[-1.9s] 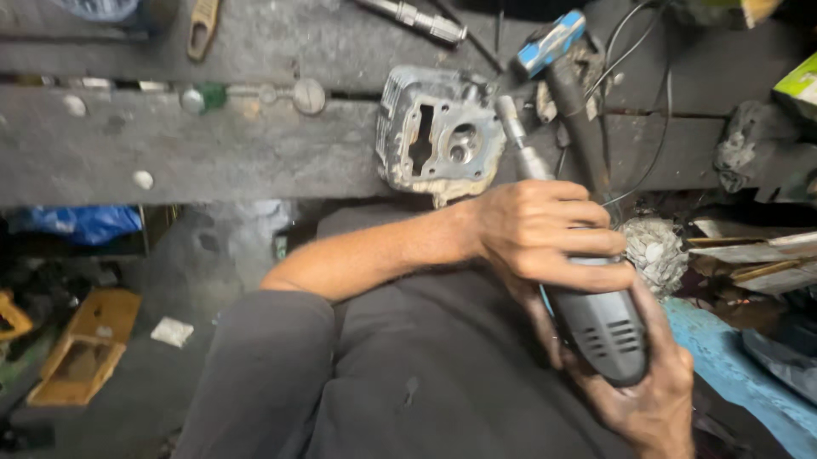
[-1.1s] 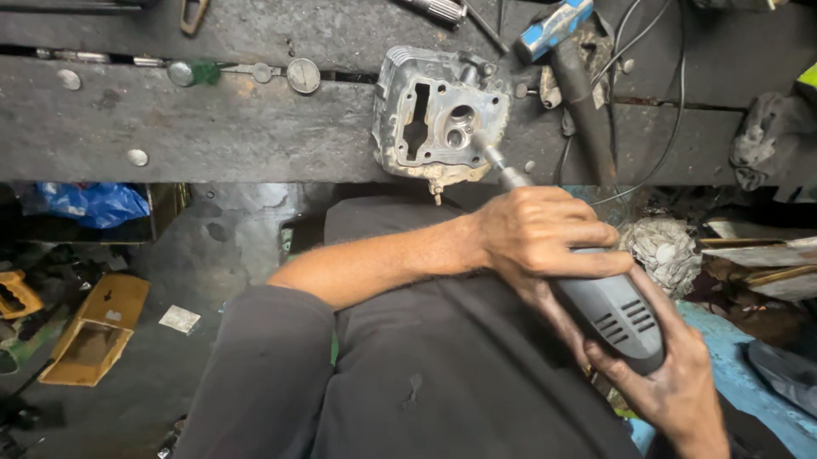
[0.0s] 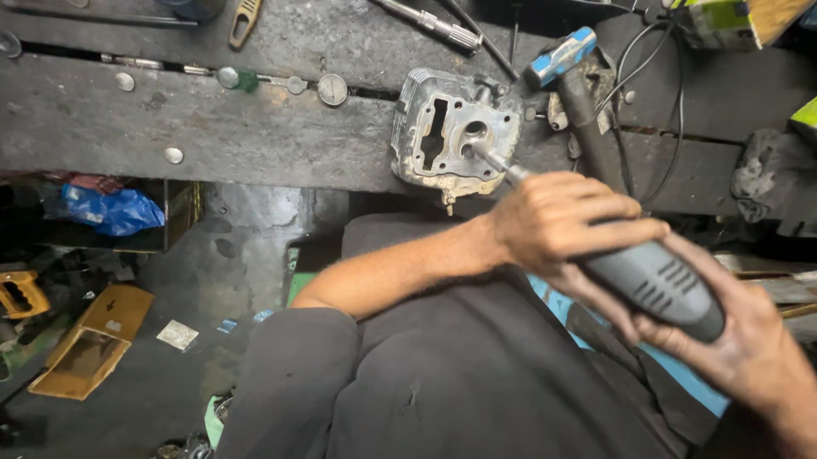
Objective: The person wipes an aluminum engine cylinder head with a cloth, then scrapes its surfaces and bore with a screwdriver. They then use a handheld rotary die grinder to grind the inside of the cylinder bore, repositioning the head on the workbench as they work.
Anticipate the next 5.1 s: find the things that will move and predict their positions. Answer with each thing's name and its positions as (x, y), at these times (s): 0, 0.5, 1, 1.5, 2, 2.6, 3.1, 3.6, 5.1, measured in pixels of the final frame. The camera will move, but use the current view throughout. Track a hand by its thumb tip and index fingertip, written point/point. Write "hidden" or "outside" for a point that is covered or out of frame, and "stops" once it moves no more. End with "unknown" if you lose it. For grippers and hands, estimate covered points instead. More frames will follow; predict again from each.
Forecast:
gray handheld rotary die grinder: (610, 251) (647, 182) (665, 204) (622, 237) (608, 253) (627, 255) (585, 259) (559, 213) (538, 216)
left hand: (621, 327)/(650, 224) (673, 229)/(671, 136) (698, 263)/(691, 156) (665, 289)/(653, 198) (639, 309)/(638, 223) (652, 323)/(668, 243) (614, 322)/(619, 260) (588, 269)/(599, 217) (557, 269)/(567, 217)
right hand: (639, 330)/(663, 237) (698, 251)/(686, 174) (718, 280)/(717, 193) (665, 316)/(673, 216) (642, 324)/(660, 227) (646, 329)/(683, 245) (594, 318)/(604, 258) (575, 267)/(567, 216) (548, 269)/(552, 211)

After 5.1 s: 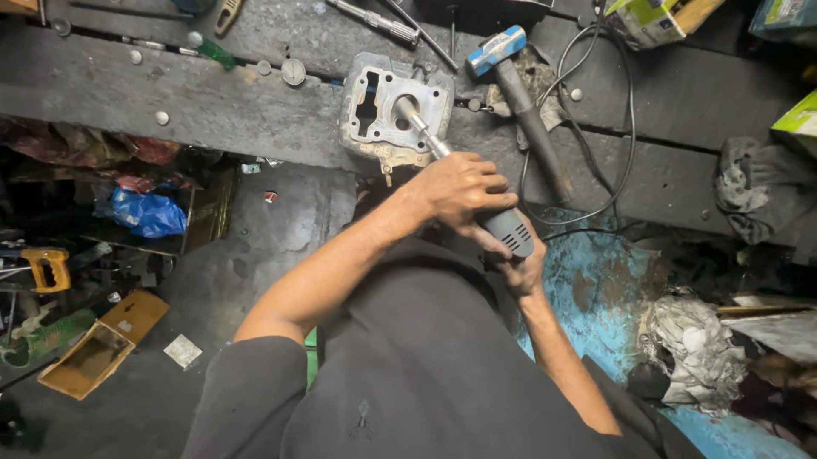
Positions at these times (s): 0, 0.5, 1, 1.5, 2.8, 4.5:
gray handheld rotary die grinder: (483, 201) (464, 200) (470, 179) (468, 211) (499, 203) (480, 205)
left hand: (497, 252)/(504, 198) (485, 248)/(489, 192) (489, 232)/(492, 177) (492, 258)/(494, 202) (509, 252)/(524, 198) (498, 261)/(506, 201)
right hand: (493, 256)/(508, 207) (480, 257)/(494, 202) (482, 235)/(497, 189) (484, 261)/(498, 209) (509, 271)/(534, 210) (356, 404)/(275, 364)

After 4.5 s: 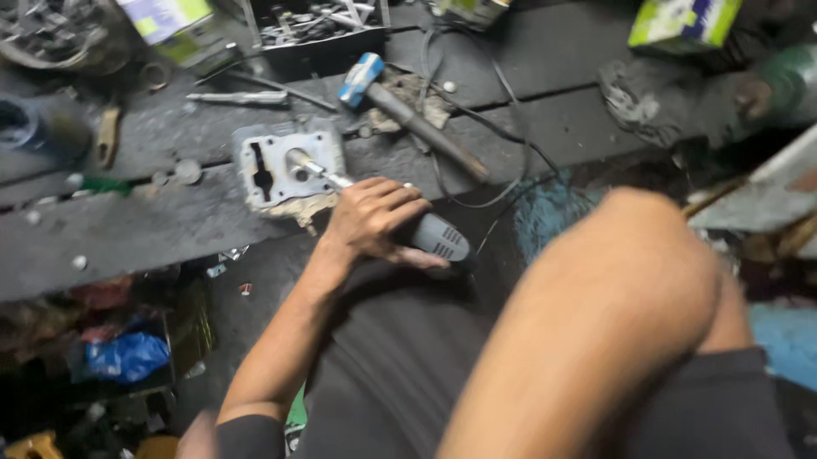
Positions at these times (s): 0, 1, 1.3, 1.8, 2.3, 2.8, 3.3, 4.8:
gray handheld rotary die grinder: (398, 217) (415, 214) (409, 238) (391, 227) (394, 236) (386, 221) (382, 212) (430, 225)
left hand: (439, 260)/(418, 204) (436, 263)/(428, 212) (440, 275)/(421, 228) (419, 265)/(406, 216) (418, 267)/(407, 220) (406, 263)/(401, 209) (407, 256)/(401, 206) (457, 280)/(448, 218)
right hand: outside (436, 261)/(439, 212) (437, 279)/(431, 227) (416, 270)/(414, 215) (420, 276)/(413, 216) (406, 265)/(415, 207) (411, 249)/(410, 201) (454, 268)/(454, 217)

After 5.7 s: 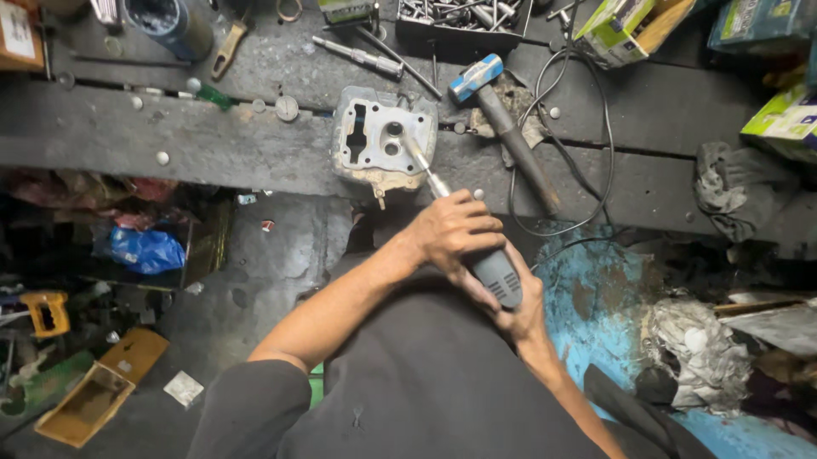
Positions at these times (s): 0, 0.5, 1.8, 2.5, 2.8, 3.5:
gray handheld rotary die grinder: (475, 242) (466, 244) (449, 139) (470, 185) (473, 201) (458, 86)
left hand: (476, 274)/(499, 240) (470, 278)/(488, 241) (333, 108)/(364, 94) (368, 112)/(367, 99) (363, 111)/(362, 98) (367, 110)/(357, 122)
right hand: (477, 285)/(500, 234) (463, 291)/(490, 242) (495, 180)/(500, 104) (466, 247)/(494, 160) (480, 266)/(512, 189) (472, 132)/(471, 87)

